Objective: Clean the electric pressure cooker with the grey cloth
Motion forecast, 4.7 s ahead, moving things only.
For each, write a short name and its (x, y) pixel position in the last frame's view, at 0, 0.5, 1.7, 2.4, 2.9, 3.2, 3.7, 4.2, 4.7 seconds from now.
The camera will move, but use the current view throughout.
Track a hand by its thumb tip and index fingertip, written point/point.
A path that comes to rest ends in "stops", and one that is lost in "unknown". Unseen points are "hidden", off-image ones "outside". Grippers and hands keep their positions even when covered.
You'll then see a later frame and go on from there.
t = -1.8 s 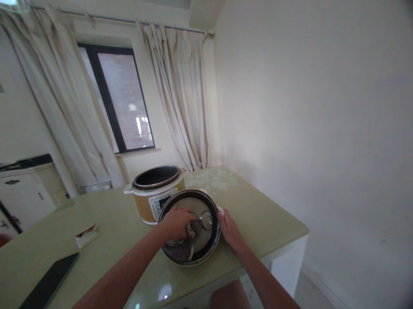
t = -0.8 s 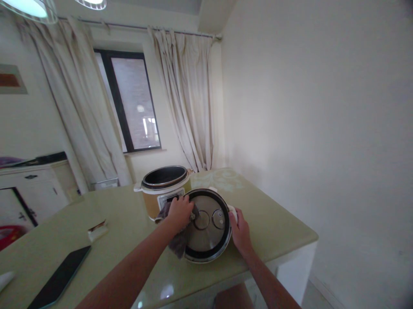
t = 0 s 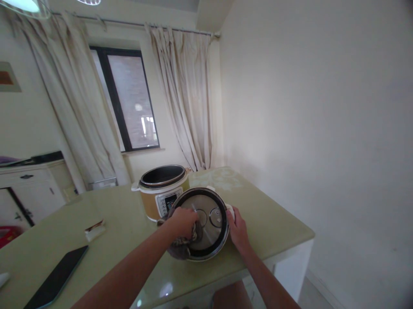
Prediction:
grey patterned cloth: (184, 239) (200, 219) (200, 221) (185, 225) (199, 234) (191, 242) (187, 212) (200, 232) (191, 220)
left hand: (189, 239)/(195, 225) (208, 214)/(209, 205) (209, 220)/(210, 208) (191, 213)/(192, 203) (206, 232)/(207, 219) (198, 244)/(202, 226) (193, 206)/(196, 203) (199, 236)/(209, 224) (196, 212)/(198, 201)

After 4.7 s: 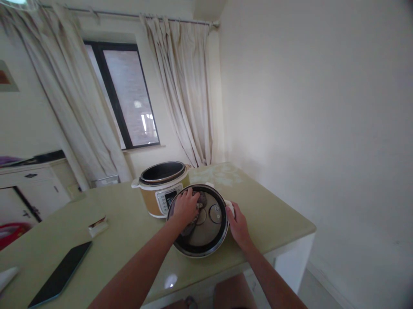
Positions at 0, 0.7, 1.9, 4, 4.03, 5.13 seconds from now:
grey patterned cloth: (192, 216) (186, 233) (193, 244) (196, 226) (196, 225) (215, 249)
round pressure cooker lid: (199, 221) (199, 221) (195, 223) (200, 219) (200, 219) (218, 199)
left hand: (196, 208)/(199, 197) (186, 235)/(198, 226) (196, 250)/(205, 234) (168, 224)/(170, 214) (169, 224)/(171, 214) (196, 197)/(193, 196)
right hand: (227, 207)/(225, 205) (227, 207)/(224, 205) (224, 208)/(222, 207) (200, 231)/(199, 217) (202, 227)/(200, 214) (222, 232)/(221, 211)

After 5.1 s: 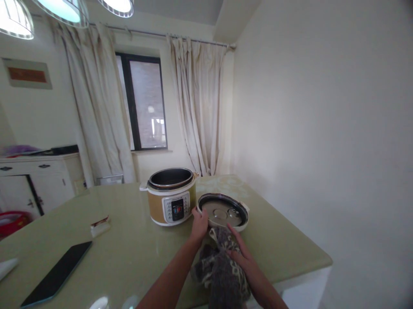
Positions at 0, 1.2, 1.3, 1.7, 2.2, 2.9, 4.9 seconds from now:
grey patterned cloth: (219, 268) (216, 219) (221, 218) (226, 215) (255, 208) (250, 199) (209, 235)
round pressure cooker lid: (223, 212) (228, 189) stops
gold inner pot with black lining: (171, 179) (172, 176) (173, 176) (177, 157) (216, 216) (212, 231) (205, 234)
left hand: (202, 207)/(198, 206) (180, 183)/(173, 184) (178, 177)/(173, 179) (180, 155)/(174, 155) (218, 248)/(214, 248) (222, 261)/(215, 261) (209, 250)/(195, 248)
right hand: (229, 249)/(227, 225) (224, 207)/(233, 195) (229, 207)/(236, 197) (235, 207)/(238, 200) (250, 210)/(249, 205) (257, 202)/(258, 198) (216, 237)/(215, 238)

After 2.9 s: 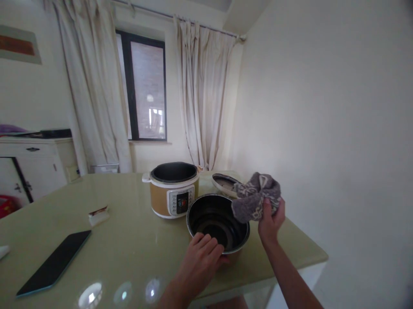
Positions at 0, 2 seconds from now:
grey patterned cloth: (257, 197) (211, 229)
left hand: (226, 255)/(221, 255) (214, 244)/(200, 241)
right hand: (264, 200)/(264, 196) (218, 232)/(217, 232)

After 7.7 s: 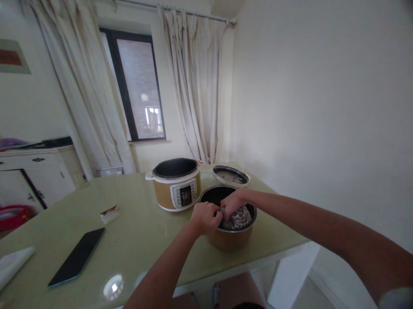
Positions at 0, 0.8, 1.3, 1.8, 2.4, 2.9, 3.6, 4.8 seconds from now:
grey patterned cloth: (237, 218) (240, 224) (240, 224) (237, 226) (236, 223) (235, 224) (235, 220) (229, 226)
gold inner pot with black lining: (227, 219) (217, 209) (216, 212) stops
left hand: (219, 212)/(216, 219) (222, 206)/(216, 218) (225, 217)/(216, 227) (227, 231)/(212, 229) (218, 236)/(204, 229) (215, 240)/(202, 230) (216, 241)/(202, 228) (222, 242)/(206, 230)
right hand: (224, 222)/(226, 220) (238, 227)/(228, 211) (238, 229)/(229, 215) (234, 234)/(227, 218) (236, 229)/(227, 214) (236, 229)/(227, 216) (236, 229)/(228, 214) (231, 236)/(225, 219)

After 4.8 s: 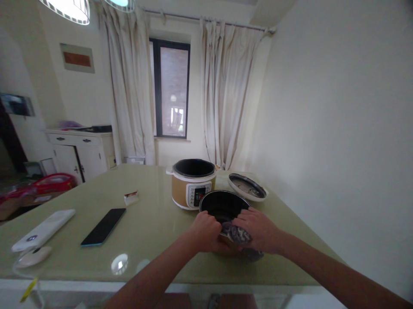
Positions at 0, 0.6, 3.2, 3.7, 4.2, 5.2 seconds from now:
grey patterned cloth: (239, 237) (244, 221) (230, 223) hidden hidden (232, 220)
gold inner pot with black lining: (225, 221) (223, 220) (229, 220) (229, 221) (230, 221) (233, 223)
left hand: (229, 251)/(214, 235) (235, 248)/(220, 235) (234, 242)/(218, 234) (236, 238)/(219, 234) (235, 238)/(222, 234) (221, 228)/(208, 202)
right hand: (240, 248)/(235, 228) (232, 214)/(235, 205) (231, 224)/(224, 219) unknown

